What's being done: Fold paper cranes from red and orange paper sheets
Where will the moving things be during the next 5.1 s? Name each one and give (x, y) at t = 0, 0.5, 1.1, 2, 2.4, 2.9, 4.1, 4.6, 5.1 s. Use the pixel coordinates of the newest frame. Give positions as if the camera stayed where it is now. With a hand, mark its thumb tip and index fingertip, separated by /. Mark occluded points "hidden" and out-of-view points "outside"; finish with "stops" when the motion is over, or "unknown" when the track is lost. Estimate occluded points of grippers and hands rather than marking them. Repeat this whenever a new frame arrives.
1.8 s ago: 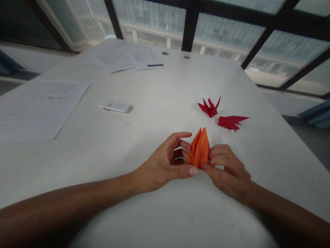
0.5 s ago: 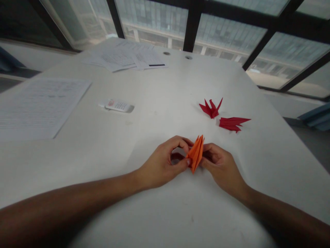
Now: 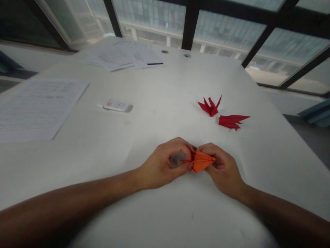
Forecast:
orange paper crane: (202, 162) (199, 180) (191, 154) (191, 153) (191, 153) (193, 155) (189, 158) (191, 158) (193, 157)
left hand: (192, 165)/(191, 165) (187, 175)/(191, 178) (188, 163)/(182, 153) (190, 158)/(189, 143) (189, 159)/(190, 156) (188, 160)/(189, 160) (183, 155)/(184, 158) (184, 159)/(186, 161) (185, 159)/(186, 161)
right hand: (197, 161)/(199, 160) (203, 173)/(200, 173) (195, 172)/(196, 158) (197, 157)/(196, 159) (199, 155)/(196, 158) (199, 159)/(199, 149) (201, 162)/(200, 162) (198, 164)/(199, 161) (198, 163)/(198, 162)

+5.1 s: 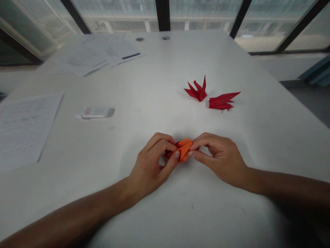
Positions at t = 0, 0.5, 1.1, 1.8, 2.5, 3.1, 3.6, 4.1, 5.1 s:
orange paper crane: (184, 149) (182, 149) (182, 150) (187, 146) (184, 146) (181, 134) (178, 131) (182, 138) (182, 139)
left hand: (176, 153)/(177, 155) (175, 151)/(175, 152) (175, 150)/(176, 152) (178, 151)/(177, 136) (174, 141)/(173, 144) (163, 130)/(162, 134) (160, 128)/(159, 132) (167, 137)/(165, 134) (167, 137)/(168, 136)
right hand: (189, 154)/(189, 153) (195, 147)/(194, 140) (199, 141)/(195, 139) (194, 145)/(197, 146) (193, 147)/(194, 147) (200, 137)/(201, 139) (201, 135)/(202, 138) (200, 139)/(201, 138) (199, 144)/(194, 143)

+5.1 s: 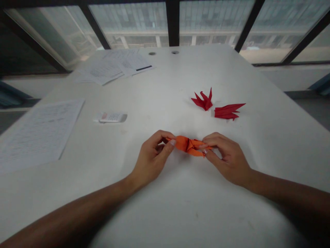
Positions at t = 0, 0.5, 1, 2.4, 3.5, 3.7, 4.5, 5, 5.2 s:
orange paper crane: (189, 145) (186, 136) (187, 136) (177, 129) (165, 123) stops
left hand: (175, 142)/(175, 142) (165, 133)/(161, 129) (168, 136)/(162, 132) (165, 130)/(163, 128) (181, 156)/(178, 160) (178, 156)/(179, 156) (141, 121)/(137, 120) (170, 123)/(169, 111) (169, 122)/(170, 119)
right hand: (204, 151)/(200, 150) (207, 137)/(209, 131) (207, 136)/(211, 130) (208, 135)/(209, 133) (207, 137)/(208, 134) (206, 137)/(208, 134) (206, 139)/(207, 136) (204, 140)/(206, 139) (204, 141)/(205, 139)

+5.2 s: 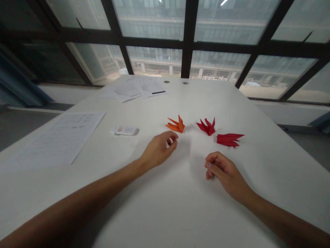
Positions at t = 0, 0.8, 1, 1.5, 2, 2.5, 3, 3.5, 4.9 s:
orange paper crane: (177, 125) (178, 112) (172, 114) (172, 114) (182, 123) (205, 157) (208, 146) (208, 144) (193, 128)
left hand: (176, 142)/(177, 139) (175, 110)/(175, 110) (172, 108)/(172, 109) (171, 104)/(170, 108) (183, 117)/(182, 119) (209, 148)/(208, 150) (201, 144)/(199, 145) (201, 146)/(199, 144) (189, 132)/(187, 132)
right hand: (207, 164)/(208, 163) (207, 165)/(209, 166) (206, 164)/(208, 165) (206, 164)/(208, 165) (210, 158)/(211, 157) (209, 159)/(209, 161) (214, 153)/(215, 157) (214, 153)/(214, 156) (213, 156)/(216, 154)

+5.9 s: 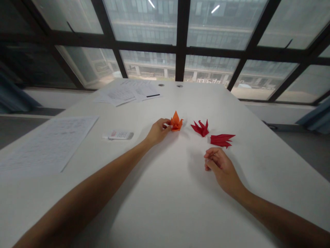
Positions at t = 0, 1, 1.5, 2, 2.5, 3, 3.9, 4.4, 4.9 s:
red paper crane with closed wings: (221, 141) (221, 141) (221, 141) (220, 140) (224, 140) (209, 159) (209, 157) stops
left hand: (172, 127)/(173, 124) (166, 126)/(166, 122) (166, 126)/(165, 122) (166, 125)/(164, 121) (163, 123)/(161, 118) (209, 167)/(210, 149) (204, 164)/(209, 148) (207, 155)/(206, 167) (207, 158)/(201, 166)
right hand: (206, 159)/(207, 156) (205, 171)/(197, 175) (206, 165)/(200, 164) (228, 137)/(228, 134) (228, 138)/(230, 136) (217, 157)/(218, 154) (211, 160)/(210, 155) (211, 155)/(211, 160) (208, 158)/(206, 159)

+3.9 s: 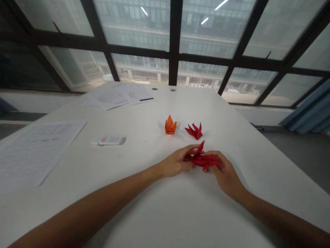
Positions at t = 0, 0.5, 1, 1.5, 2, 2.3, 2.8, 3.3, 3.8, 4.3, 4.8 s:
red paper crane with closed wings: (204, 160) (204, 158) (204, 159) (208, 171) (206, 175) (201, 176) (199, 176) (203, 180) (201, 171) (200, 161) (202, 157)
left hand: (199, 167)/(204, 151) (202, 158)/(201, 169) (202, 161)/(197, 170) (202, 159)/(199, 162) (201, 160)/(196, 160) (204, 162)/(199, 160) (206, 166)/(200, 165) (207, 173)/(203, 165) (205, 161)/(199, 159) (199, 148)/(194, 154) (206, 171)/(201, 157)
right hand: (206, 162)/(205, 157) (206, 157)/(206, 162) (203, 160)/(202, 162) (205, 159)/(206, 170) (203, 163)/(206, 173) (200, 169)/(201, 175) (203, 167)/(203, 176) (204, 165)/(206, 176) (205, 163)/(208, 173) (206, 162)/(205, 157) (207, 159)/(211, 160)

